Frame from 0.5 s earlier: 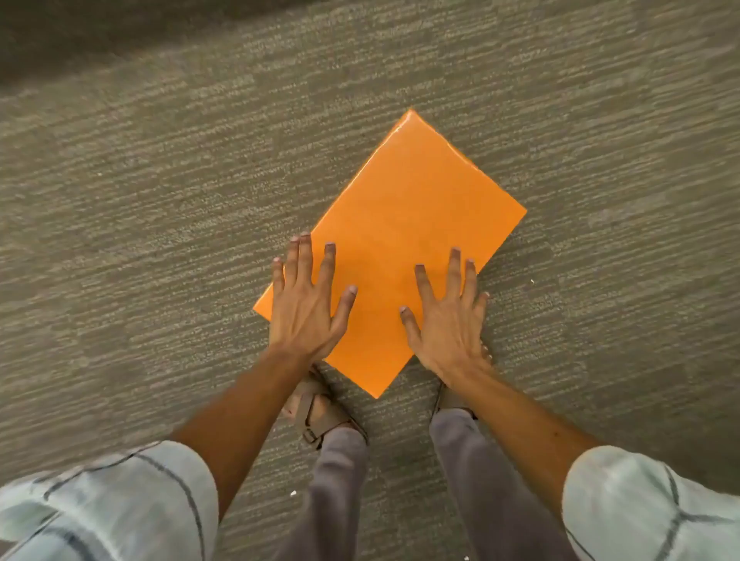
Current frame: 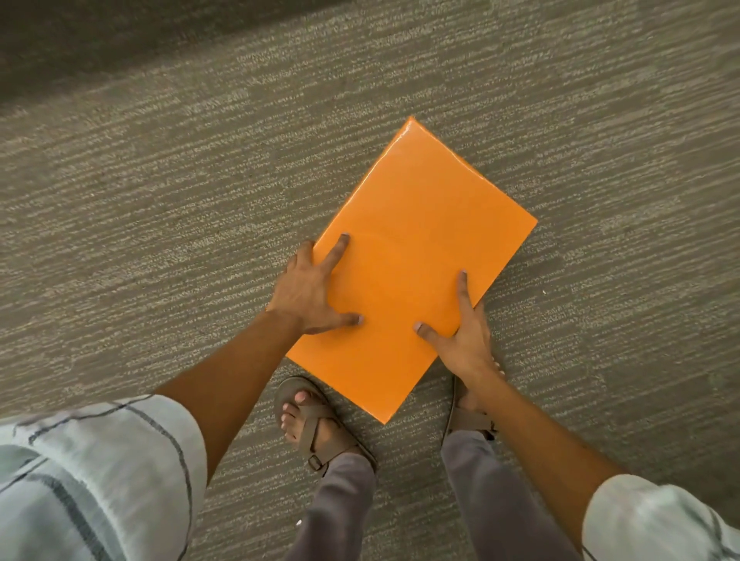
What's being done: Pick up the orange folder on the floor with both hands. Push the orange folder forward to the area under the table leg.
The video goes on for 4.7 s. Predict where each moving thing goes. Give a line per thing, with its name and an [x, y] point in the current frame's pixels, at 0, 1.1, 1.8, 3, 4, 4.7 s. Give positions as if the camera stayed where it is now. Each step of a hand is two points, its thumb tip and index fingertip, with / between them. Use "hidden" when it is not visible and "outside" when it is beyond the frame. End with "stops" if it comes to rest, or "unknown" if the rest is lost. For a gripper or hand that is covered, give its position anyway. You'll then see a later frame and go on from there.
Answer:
glossy orange box (folder): [401, 268] outside outside outside outside outside
left hand: [361, 321]/[342, 232] outside outside outside outside outside
right hand: [416, 322]/[463, 270] outside outside outside outside outside

